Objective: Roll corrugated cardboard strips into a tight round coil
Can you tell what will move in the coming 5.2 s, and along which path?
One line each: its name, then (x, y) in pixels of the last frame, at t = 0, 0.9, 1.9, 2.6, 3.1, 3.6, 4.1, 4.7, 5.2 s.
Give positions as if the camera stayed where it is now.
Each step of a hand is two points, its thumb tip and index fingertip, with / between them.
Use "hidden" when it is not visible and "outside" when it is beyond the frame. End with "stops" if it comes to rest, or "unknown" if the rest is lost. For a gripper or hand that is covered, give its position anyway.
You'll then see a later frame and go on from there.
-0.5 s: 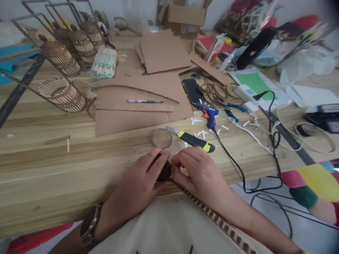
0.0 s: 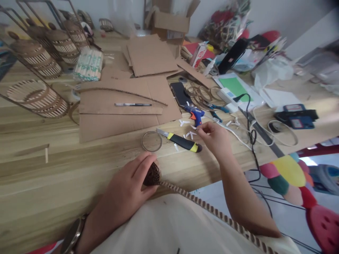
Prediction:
corrugated cardboard coil: (152, 174) (149, 168) (155, 173) (154, 169) (147, 163) (154, 172) (147, 159) (150, 160) (146, 160)
left hand: (149, 176)/(156, 158) (149, 172)/(151, 153) (152, 178)/(157, 152) (144, 172)/(160, 153) (150, 168)/(145, 141) (151, 175)/(162, 152) (147, 162)/(148, 145) (146, 165)/(152, 145) (139, 149)/(142, 149)
right hand: (198, 130)/(197, 132) (196, 131)/(192, 132) (160, 159)/(162, 162) (158, 161)/(165, 169) (157, 162)/(166, 173) (160, 162)/(169, 172) (153, 158)/(158, 169) (156, 158)/(163, 171) (156, 156)/(165, 168)

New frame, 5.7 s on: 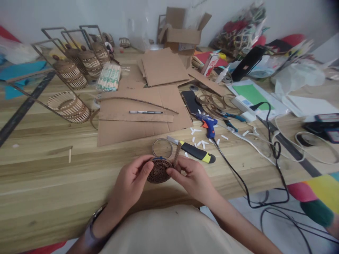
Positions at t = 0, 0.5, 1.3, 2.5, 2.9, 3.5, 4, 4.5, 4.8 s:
corrugated cardboard coil: (158, 170) (158, 170) (160, 168) (149, 181) (155, 185) (156, 178) (160, 182) (166, 192) (161, 184)
thin tape roll: (162, 148) (162, 148) (162, 148) (159, 153) (156, 152) (150, 147) (155, 151) (161, 155) (158, 152)
left hand: (153, 159)/(156, 159) (160, 168)/(161, 159) (159, 168)/(162, 151) (148, 191)/(160, 169) (152, 195)/(167, 171) (153, 183)/(162, 162) (158, 189)/(168, 165) (170, 213)/(174, 175) (163, 201)/(170, 169)
right hand: (167, 167)/(181, 177) (168, 167)/(176, 175) (167, 170)/(178, 181) (165, 161)/(163, 161) (170, 156)/(167, 145) (183, 156)/(182, 154) (171, 158)/(165, 161) (178, 151)/(176, 156) (176, 155)/(169, 141)

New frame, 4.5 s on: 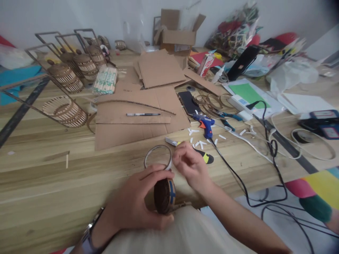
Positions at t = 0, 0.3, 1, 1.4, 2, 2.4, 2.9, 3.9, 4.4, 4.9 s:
corrugated cardboard coil: (164, 195) (159, 187) (155, 173) (154, 174) (159, 175) (160, 177) (160, 177) (162, 180) (160, 184) (157, 177)
thin tape roll: (158, 158) (155, 155) (163, 148) stops
small white piece of tape: hidden hidden hidden (172, 153) (170, 167) (168, 171) (167, 172) (169, 178) (168, 179) (163, 171)
left hand: (169, 217)/(172, 178) (162, 204)/(169, 172) (158, 184)/(162, 158) (166, 188)/(164, 161) (169, 190)/(161, 156) (171, 193)/(164, 157) (172, 194)/(164, 157) (172, 200)/(162, 161) (171, 203)/(160, 162) (164, 184)/(158, 159)
right hand: (176, 154)/(174, 158) (174, 157)/(166, 144) (164, 176)/(176, 139) (162, 175)/(169, 152) (172, 165)/(172, 164) (169, 172)/(170, 173) (166, 174)/(169, 171) (171, 179)/(171, 177) (166, 190)/(161, 172) (171, 177)/(169, 181)

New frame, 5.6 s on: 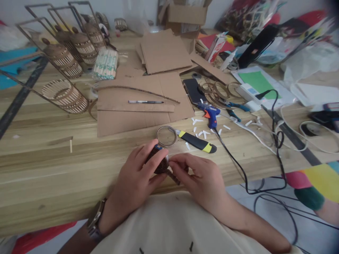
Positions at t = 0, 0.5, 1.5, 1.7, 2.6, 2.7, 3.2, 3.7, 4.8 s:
right hand: (173, 161)/(168, 166) (172, 162)/(168, 167) (172, 162)/(168, 166) (173, 162)/(169, 165) (171, 161)/(168, 165) (172, 161)/(168, 165) (173, 162)/(170, 168) (174, 162)/(171, 167) (207, 138)/(203, 138)

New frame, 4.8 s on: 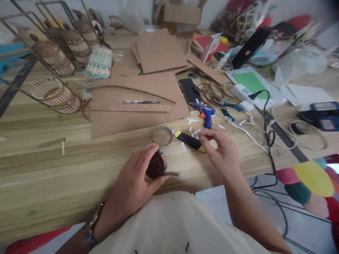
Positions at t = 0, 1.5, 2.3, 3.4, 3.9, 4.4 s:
corrugated cardboard coil: (156, 164) (158, 171) (156, 163) (158, 165) (148, 152) (146, 155)
left hand: (161, 170)/(159, 147) (160, 179)/(165, 147) (148, 153)/(152, 155) (151, 169)/(172, 159) (140, 155)/(156, 144) (138, 157)/(156, 144)
right hand: (202, 138)/(199, 138) (169, 177)/(162, 153) (160, 163)/(162, 162) (157, 165)/(156, 165) (180, 133)/(177, 134) (169, 100)/(168, 102)

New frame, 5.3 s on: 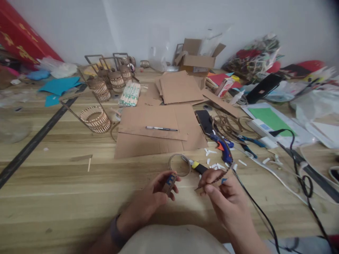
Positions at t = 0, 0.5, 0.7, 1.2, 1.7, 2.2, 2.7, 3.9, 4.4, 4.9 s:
corrugated cardboard coil: (169, 186) (173, 190) (173, 190) (177, 193) (179, 201) (180, 204) (180, 207) (180, 210) (178, 201) (179, 208)
long corrugated cardboard strip: (229, 155) (239, 171) (243, 177) (253, 193) (231, 186) (230, 188) (232, 191) (200, 157) (219, 174) (211, 164)
left hand: (169, 200)/(176, 176) (172, 201)/(179, 178) (173, 202)/(179, 177) (175, 206)/(187, 185) (184, 210)/(193, 191) (189, 213)/(194, 194) (189, 213)/(196, 191) (184, 221)/(198, 199) (185, 219)/(184, 176) (181, 226)/(187, 184)

